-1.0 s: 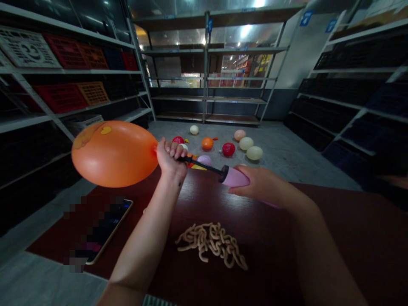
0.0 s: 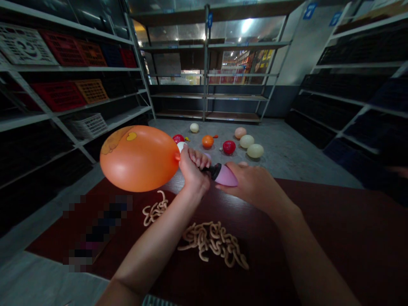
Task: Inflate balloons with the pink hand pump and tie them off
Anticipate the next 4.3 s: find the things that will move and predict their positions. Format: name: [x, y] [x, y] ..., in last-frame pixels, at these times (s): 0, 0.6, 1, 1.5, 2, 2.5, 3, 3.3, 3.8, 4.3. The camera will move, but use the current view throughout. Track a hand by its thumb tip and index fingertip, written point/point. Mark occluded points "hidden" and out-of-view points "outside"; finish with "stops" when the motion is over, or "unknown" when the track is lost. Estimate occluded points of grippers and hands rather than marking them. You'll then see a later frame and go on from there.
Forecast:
orange balloon with bear print: [140, 158] [108, 154] [154, 148] [141, 169] [132, 161] [100, 181] [121, 186] [97, 158] [91, 165] [122, 179]
pink hand pump: [222, 174] [233, 182] [261, 203] [233, 195] [236, 205] [233, 207] [223, 201] [234, 205] [232, 204] [217, 201]
left hand: [183, 140]/[191, 161] [170, 135]/[175, 155] [190, 146]/[194, 163] [200, 161]/[202, 177] [183, 162]/[181, 174] [171, 162]/[172, 180] [184, 167]/[186, 184] [163, 159]/[162, 173] [163, 156]/[165, 173] [184, 167]/[186, 184]
right hand: [217, 186]/[223, 170] [231, 192]/[232, 176] [257, 211]/[259, 197] [234, 206]/[238, 192] [235, 215]/[239, 198] [231, 215]/[236, 199] [222, 211]/[229, 195] [232, 212]/[238, 196] [230, 212]/[235, 195] [216, 212]/[223, 193]

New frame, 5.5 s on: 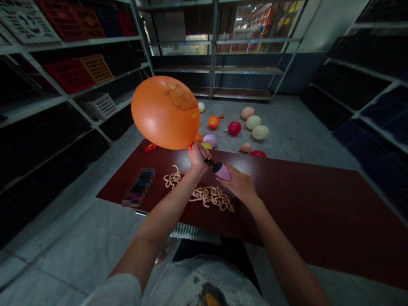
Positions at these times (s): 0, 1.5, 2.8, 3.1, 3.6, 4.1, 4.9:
orange balloon with bear print: [166, 112] [138, 134] [132, 135] [132, 148] [148, 144] [105, 116] [190, 103]
pink hand pump: [221, 170] [232, 174] [234, 175] [229, 173] [221, 172] [220, 172] [230, 167]
left hand: [199, 140]/[198, 151] [182, 136]/[182, 147] [179, 134]/[180, 146] [183, 136]/[189, 152] [197, 144]/[199, 159] [172, 128]/[175, 144] [219, 139]/[218, 152]
right hand: [218, 178]/[223, 167] [230, 181]/[235, 169] [231, 181]/[237, 170] [224, 180]/[229, 167] [219, 180]/[224, 167] [228, 180]/[228, 171] [232, 176]/[236, 169]

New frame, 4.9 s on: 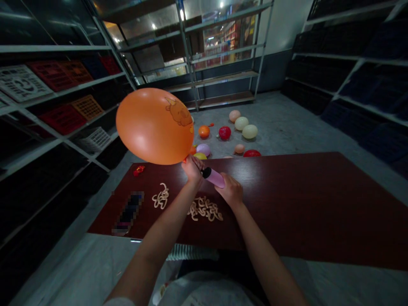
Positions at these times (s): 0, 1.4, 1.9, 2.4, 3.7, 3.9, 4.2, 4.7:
orange balloon with bear print: [155, 126] [133, 134] [80, 112] [175, 104] [191, 109] [108, 128] [93, 148] [184, 131]
pink hand pump: [211, 175] [208, 177] [210, 178] [216, 176] [211, 176] [207, 179] [209, 179] [212, 184]
left hand: [191, 151]/[193, 164] [176, 150]/[179, 161] [161, 136]/[168, 152] [198, 151]/[200, 161] [196, 149]/[197, 162] [174, 143]/[176, 159] [159, 133]/[168, 151] [195, 161]/[196, 171]
right hand: [218, 183]/[220, 175] [217, 184]/[219, 176] [215, 185]/[219, 176] [217, 182]/[222, 175] [215, 184]/[218, 176] [213, 186]/[216, 177] [213, 186]/[217, 177] [212, 186]/[211, 172]

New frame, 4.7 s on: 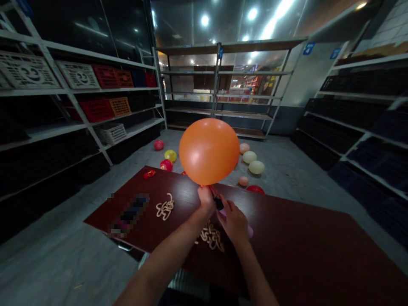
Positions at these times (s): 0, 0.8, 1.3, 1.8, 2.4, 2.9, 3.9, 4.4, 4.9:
orange balloon with bear print: [209, 151] [97, 171] [178, 152] [247, 178] [251, 184] [247, 184] [248, 176] [220, 175] [220, 173]
pink hand pump: [221, 208] [187, 204] [182, 206] [177, 209] stops
left hand: [210, 181]/[210, 190] [143, 176]/[147, 196] unknown
right hand: [220, 210]/[222, 196] [176, 222]/[167, 216] [186, 207]/[176, 194] [226, 211]/[223, 210] [227, 208]/[224, 207] [226, 207]/[221, 206] [229, 191]/[224, 193] [218, 190]/[216, 193] [217, 196]/[218, 197]

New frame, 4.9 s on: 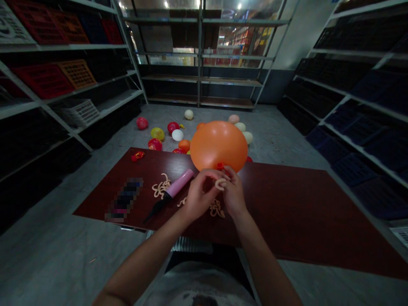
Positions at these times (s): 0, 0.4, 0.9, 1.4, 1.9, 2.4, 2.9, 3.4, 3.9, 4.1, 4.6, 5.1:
orange balloon with bear print: [219, 147] [228, 152] [217, 156] [222, 160] [219, 151] [213, 161] [226, 165] [253, 168] [227, 160] [212, 142] [226, 152] [224, 147]
short beige string: [220, 184] [222, 163] [228, 166] [228, 166] [231, 161] [226, 170] [217, 169] [226, 171] [239, 174] [242, 178] [233, 180] [219, 182]
left hand: [223, 183]/[219, 180] [224, 162]/[224, 160] [226, 180]/[230, 170] [223, 179]/[233, 172] [219, 169]/[226, 168] [218, 169]/[221, 168] [219, 159]/[218, 160] [227, 163]/[225, 163] [226, 171]/[228, 172] [229, 189]/[236, 191] [223, 177]/[222, 176] [218, 179]/[220, 181]
right hand: [218, 172]/[218, 172] [216, 173]/[213, 179] [223, 177]/[222, 176] [232, 171]/[214, 162] [236, 168]/[234, 162] [226, 171]/[224, 172] [216, 177]/[214, 184] [214, 177]/[211, 178] [243, 174]/[250, 184] [239, 173]/[246, 181] [229, 175]/[233, 181] [230, 173]/[227, 185]

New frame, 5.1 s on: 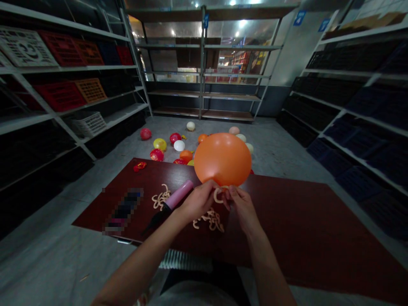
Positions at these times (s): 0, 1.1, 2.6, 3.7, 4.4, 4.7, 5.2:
orange balloon with bear print: [222, 160] [224, 166] [227, 172] [223, 167] [223, 165] [221, 168] [210, 175]
short beige string: [218, 195] [217, 189] [220, 184] [225, 187] [220, 180] [214, 181] [211, 199]
left hand: [216, 192]/[218, 193] [222, 187]/[220, 190] [218, 184]/[212, 177] [219, 189]/[220, 190] [215, 181]/[212, 183] [210, 181]/[209, 181] [206, 198]/[203, 197]
right hand: [228, 185]/[226, 197] [223, 188]/[220, 192] [223, 188]/[220, 189] [223, 189]/[221, 190] [223, 182]/[220, 186] [217, 183]/[215, 187] [214, 197]/[213, 201]

